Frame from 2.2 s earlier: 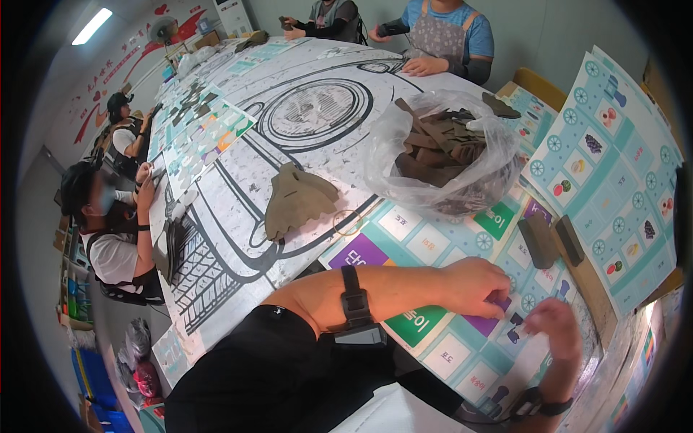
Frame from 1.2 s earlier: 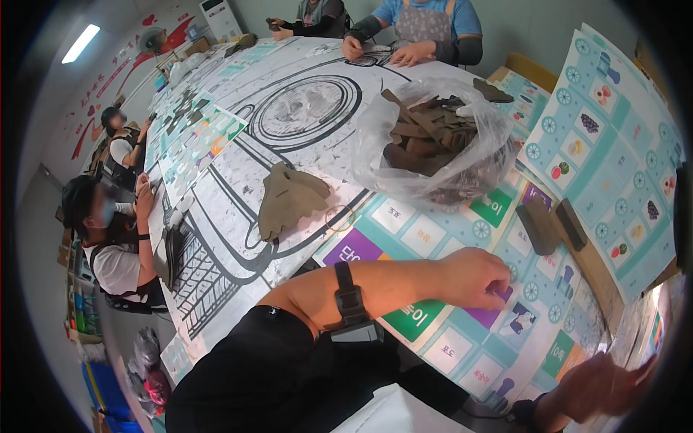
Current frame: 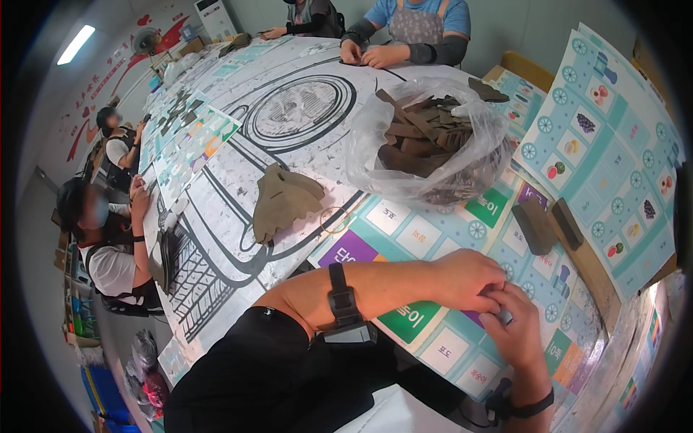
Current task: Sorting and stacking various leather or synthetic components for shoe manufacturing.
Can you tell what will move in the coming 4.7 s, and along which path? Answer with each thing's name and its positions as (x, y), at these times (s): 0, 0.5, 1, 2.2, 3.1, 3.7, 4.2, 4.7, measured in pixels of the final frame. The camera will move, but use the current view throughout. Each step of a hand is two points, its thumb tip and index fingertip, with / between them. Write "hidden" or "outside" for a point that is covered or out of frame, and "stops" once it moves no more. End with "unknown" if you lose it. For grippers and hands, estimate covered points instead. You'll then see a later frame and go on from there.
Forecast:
left hand: (490, 310)/(488, 292) (488, 310)/(487, 292) (488, 308)/(488, 290) (271, 32)/(333, 88) (537, 307)/(507, 323) (521, 315)/(503, 322) (519, 317)/(505, 322) (509, 326)/(505, 318)
right hand: (487, 318)/(493, 298) (487, 319)/(492, 298) (485, 319)/(492, 296) (484, 317)/(493, 289) (501, 321)/(515, 273) (493, 323)/(503, 280) (491, 325)/(502, 281) (486, 322)/(504, 275)

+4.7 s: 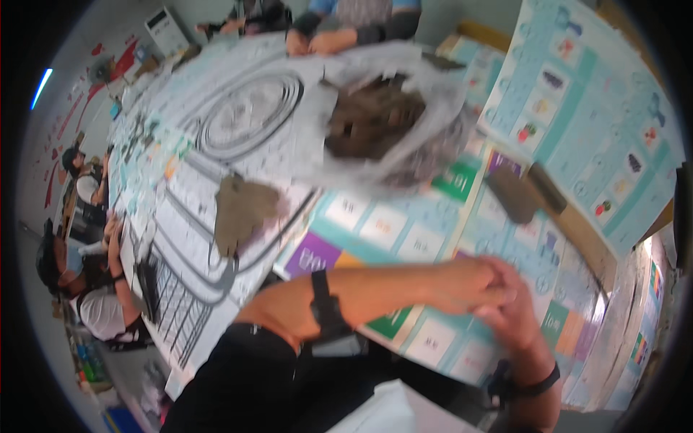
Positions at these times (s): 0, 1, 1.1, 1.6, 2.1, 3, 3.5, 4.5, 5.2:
left hand: (495, 308)/(491, 298) (505, 300)/(491, 301) (505, 299)/(491, 300) (499, 296)/(491, 303) (505, 296)/(493, 296) (489, 296)/(489, 296) (494, 298)/(485, 296) (426, 376)/(423, 374) (427, 299)/(437, 302)
right hand: (470, 307)/(482, 254) (470, 311)/(478, 261) (469, 310)/(480, 259) (470, 309)/(479, 258) (478, 308)/(486, 251) (474, 306)/(484, 256) (471, 308)/(482, 257) (484, 371)/(504, 344) (489, 366)/(507, 336)

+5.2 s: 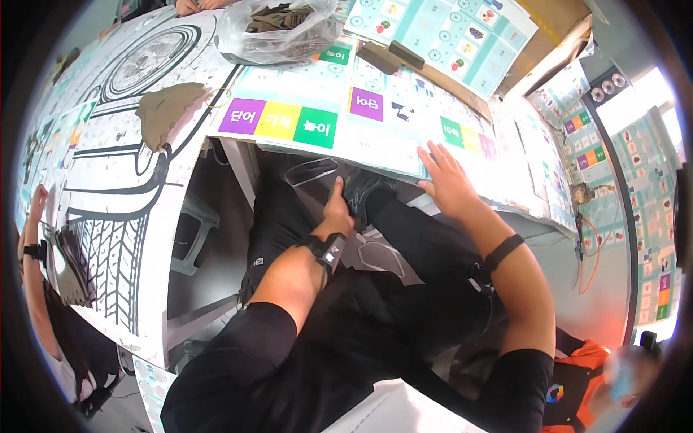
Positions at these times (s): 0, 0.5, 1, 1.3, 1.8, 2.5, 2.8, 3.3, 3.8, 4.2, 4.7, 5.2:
black sneaker: (363, 195) (331, 185) (332, 228) (358, 210) (375, 194) (349, 232) (326, 200) (337, 199) (329, 198) (319, 179) (320, 192) (326, 202)
left hand: (338, 175)/(347, 184) (314, 168)/(317, 175) (320, 216)/(311, 181) (353, 232)/(346, 158) (306, 222)/(314, 152) (350, 212)/(347, 206) (336, 201)/(337, 198) (335, 210)/(335, 197) (347, 224)/(349, 215) (331, 197)/(330, 193) (338, 222)/(338, 216) (324, 203)/(323, 195)
right hand: (422, 184)/(421, 149) (421, 186)/(420, 151) (367, 230)/(379, 170) (354, 251)/(386, 178) (358, 238)/(448, 188) (394, 208)/(410, 170) (407, 182)/(414, 152) stops

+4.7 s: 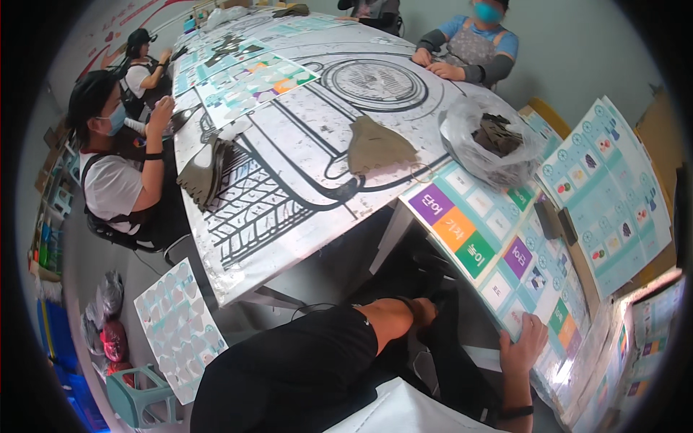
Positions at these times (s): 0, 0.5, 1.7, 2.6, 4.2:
left hand: (429, 323)/(432, 318) (431, 301)/(435, 294) (424, 332)/(435, 332) (491, 274)/(493, 261) (476, 286)/(486, 270)
right hand: (504, 332)/(528, 315) (505, 335)/(525, 316) (481, 325)/(510, 315) (496, 337)/(519, 320) outside

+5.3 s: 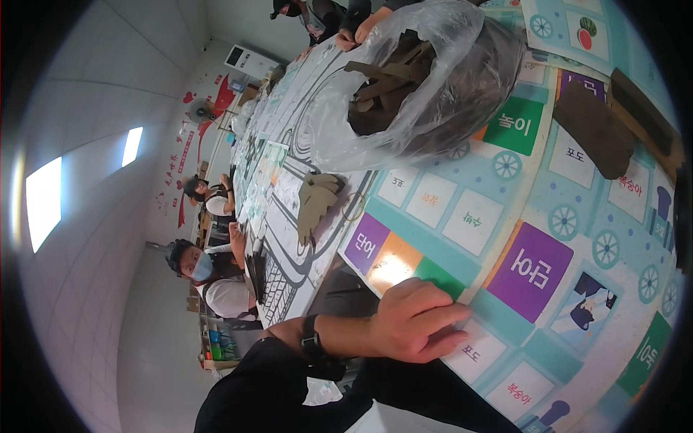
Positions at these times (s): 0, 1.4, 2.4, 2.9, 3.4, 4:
left hand: (463, 337)/(466, 309) (461, 334)/(466, 309) (467, 319)/(464, 300) (549, 216)/(545, 204) (570, 235)/(563, 223) (567, 221)/(554, 220)
right hand: (580, 377)/(592, 367) (570, 353)/(579, 346) (528, 398)/(536, 387) (616, 178)/(615, 196) (617, 151)/(625, 146) (583, 252)/(590, 228)

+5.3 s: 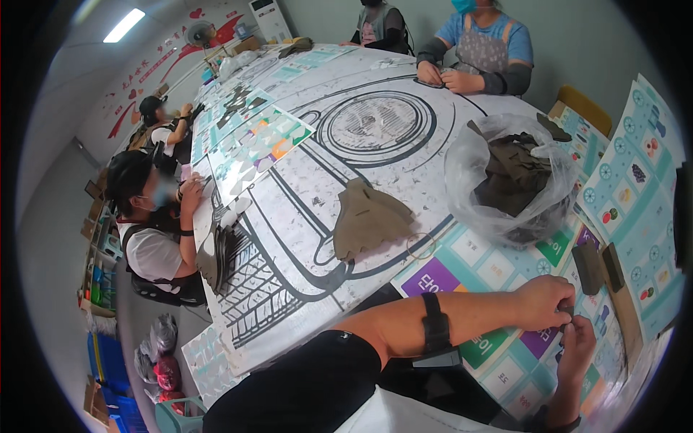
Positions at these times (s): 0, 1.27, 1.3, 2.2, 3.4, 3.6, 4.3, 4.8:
narrow brown leather strip: (565, 310) (571, 311) (569, 311) (572, 317) (569, 297) (566, 304) (565, 294) (561, 310)
left hand: (563, 320)/(562, 307) (562, 314)/(562, 300) (560, 313)/(560, 297) (558, 317)/(563, 306) (559, 297)/(549, 300) (558, 307)/(548, 307) (545, 286)/(551, 275) (549, 302)/(547, 304)

